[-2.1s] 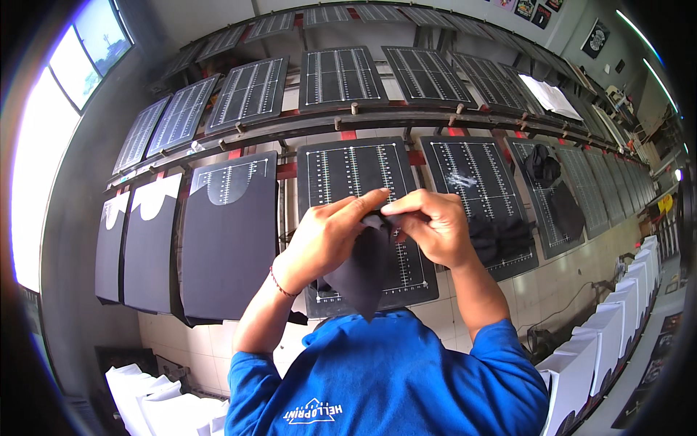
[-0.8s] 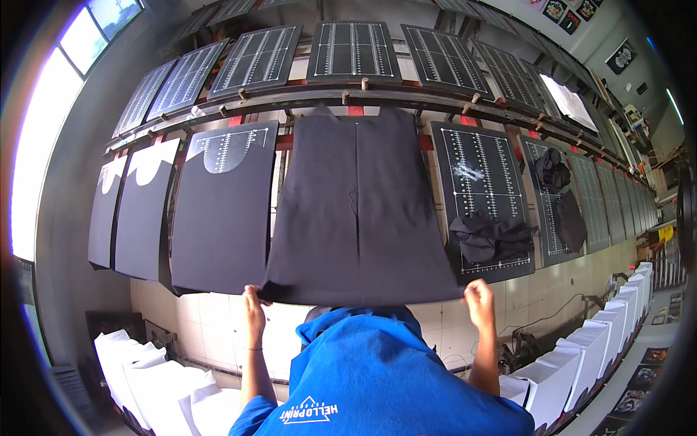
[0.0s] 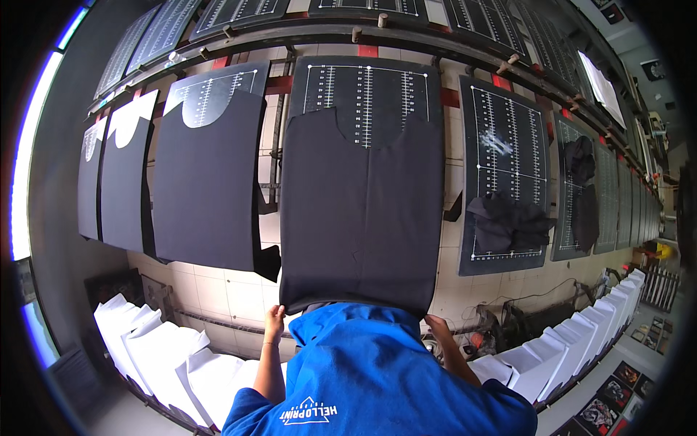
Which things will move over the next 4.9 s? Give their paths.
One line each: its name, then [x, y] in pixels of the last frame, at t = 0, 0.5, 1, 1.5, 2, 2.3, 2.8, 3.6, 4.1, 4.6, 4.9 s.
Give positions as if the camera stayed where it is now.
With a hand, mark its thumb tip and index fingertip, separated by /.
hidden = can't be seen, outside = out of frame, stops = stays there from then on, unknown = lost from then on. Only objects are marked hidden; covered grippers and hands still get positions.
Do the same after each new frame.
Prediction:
black shirt panel: [359, 218] [362, 197] [365, 193] [366, 189] [366, 185] [364, 187] [365, 190] [365, 190] [364, 189] [364, 174] [364, 173]
left hand: [282, 304]/[284, 308] [326, 135]/[325, 128] [324, 125]/[323, 117] [382, 139]/[382, 132] [368, 209]/[370, 199] [358, 209]/[359, 200] [336, 175]/[337, 164] [318, 117]/[316, 112] [315, 115]/[311, 113] [308, 96]/[302, 94] [311, 94]/[303, 93]
right hand: [424, 316]/[425, 312] [401, 142]/[404, 136] [404, 138]/[408, 135] [425, 164]/[424, 157] [398, 134]/[400, 129] [389, 142]/[389, 138] [456, 160]/[462, 167] [434, 129]/[443, 119] [428, 130]/[436, 125] [426, 104]/[433, 103] [425, 102]/[432, 102]

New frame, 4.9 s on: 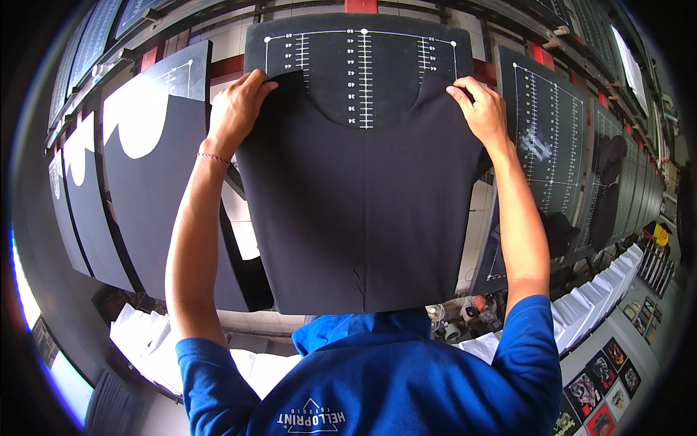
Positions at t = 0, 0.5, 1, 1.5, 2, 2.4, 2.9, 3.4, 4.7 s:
black shirt panel: [559, 233] [559, 233] [559, 233] [559, 233] [559, 233] [559, 233] [559, 233] [561, 277] [664, 294]
left hand: [273, 85]/[261, 84] [274, 78]/[259, 82] [264, 77]/[243, 61] [247, 224]/[269, 219] [258, 282]/[271, 274] [306, 303]/[285, 290] [386, 189]/[373, 153] [488, 266]/[503, 248] unknown
right hand: [451, 88]/[459, 87] [452, 81]/[460, 80] [457, 82]/[471, 76] [363, 187]/[357, 141] [269, 140]/[262, 91] [360, 272]/[333, 238] [391, 318]/[382, 291] [528, 248]/[540, 242] unknown

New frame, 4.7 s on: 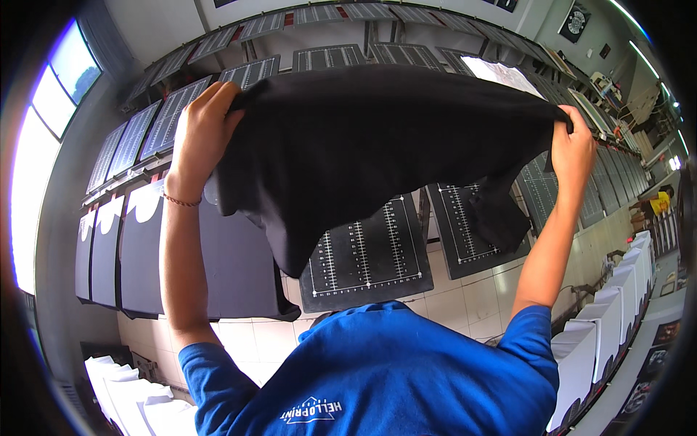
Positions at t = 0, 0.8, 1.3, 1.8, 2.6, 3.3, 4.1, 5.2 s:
black shirt panel: [370, 136] [303, 118] [343, 153] [353, 217] [357, 242] [360, 241] [357, 231] [359, 234]
left hand: [243, 107]/[236, 92] [129, 135]/[161, 82] [215, 61]/[221, 65] [237, 286]/[237, 292] [292, 323]/[298, 324] [315, 206]/[312, 189] [308, 175]/[303, 175] [301, 165]/[284, 168]
right hand: [562, 117]/[563, 108] [433, 164]/[435, 140] [483, 47]/[483, 43] [501, 276]/[485, 261] [443, 292]/[436, 296] [394, 188]/[393, 172] [384, 159]/[388, 158] [386, 154]/[393, 147]

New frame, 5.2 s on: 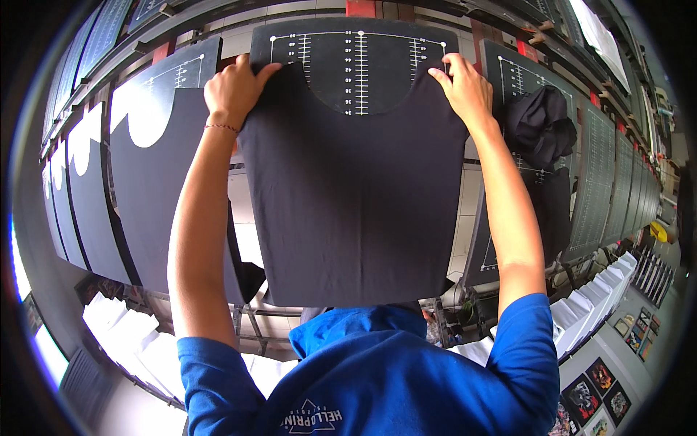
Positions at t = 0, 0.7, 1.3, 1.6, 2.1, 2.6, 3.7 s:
folded stack of black fabric: [553, 213] [553, 213] [553, 213] [553, 213] [553, 213] [539, 211] [385, 263]
left hand: [271, 66]/[241, 71] [250, 235]/[276, 225] [265, 310]/[256, 307] [349, 256]/[320, 232] [398, 262]/[402, 232] [503, 252]/[498, 238] [468, 221]/[455, 203]
right hand: [436, 69]/[450, 62] [343, 265]/[333, 233] [302, 309]/[269, 285] [400, 116]/[400, 75] [400, 314]/[393, 297] [557, 207]/[563, 196] [538, 116]/[536, 117]

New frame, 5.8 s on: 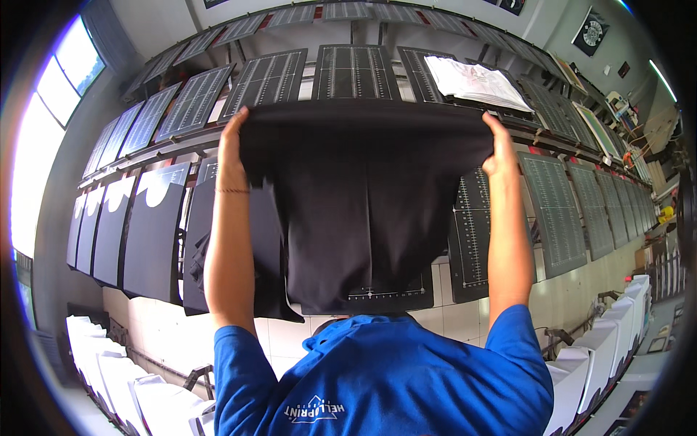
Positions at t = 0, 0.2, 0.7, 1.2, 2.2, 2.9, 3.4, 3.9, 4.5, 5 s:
black shirt panel: [367, 196] [366, 149] [366, 249] [367, 272] [367, 264] [367, 254] stops
left hand: [242, 111]/[253, 112] [191, 153]/[212, 137] [289, 317]/[288, 317] [305, 366]/[301, 366] [327, 188]/[329, 183] [323, 171]/[318, 171] [324, 171]/[317, 170] [295, 270]/[295, 281] [288, 298]/[282, 303] [291, 257]/[303, 269]
right hand: [486, 115]/[474, 115] [542, 146]/[522, 137] [452, 296]/[449, 297] [442, 347]/[443, 349] [404, 189]/[405, 183] [405, 166]/[409, 165] [403, 167]/[408, 166] [444, 281]/[431, 287] [447, 306]/[446, 314] [363, 278]/[352, 256]

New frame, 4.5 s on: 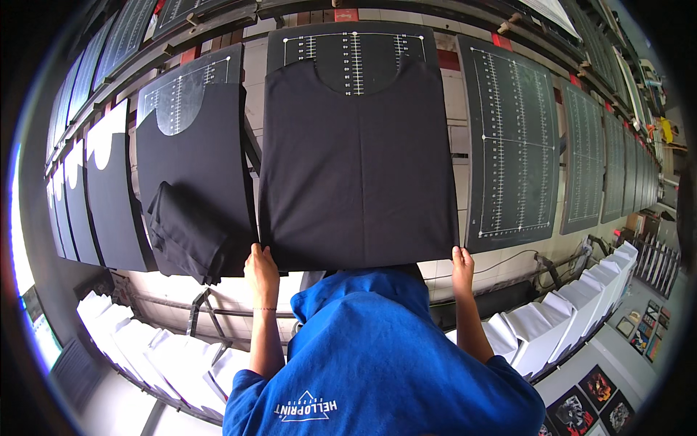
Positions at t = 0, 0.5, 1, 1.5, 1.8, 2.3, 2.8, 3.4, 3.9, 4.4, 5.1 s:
folded stack of black fabric: [186, 232] [186, 232] [186, 232] [186, 232] [186, 232] [186, 232] [186, 232] [263, 263] [435, 287] [504, 236] [494, 213]
left hand: [266, 246]/[261, 253] [263, 190]/[281, 197] [269, 260]/[283, 253] [291, 274]/[273, 268] [344, 195]/[319, 171] [382, 219]/[378, 189] [220, 283]/[224, 276] [199, 272]/[246, 249] [417, 291]/[428, 287] [479, 212]/[484, 214] [461, 191]/[458, 179]
right hand: [455, 247]/[452, 255] [358, 222]/[342, 192] [318, 200]/[299, 172] [337, 284]/[307, 261] [400, 80]/[406, 48] [369, 290]/[357, 264] [216, 231]/[226, 199] [319, 267]/[306, 236] [456, 277]/[438, 252] [533, 236]/[522, 221] [526, 186]/[533, 179]

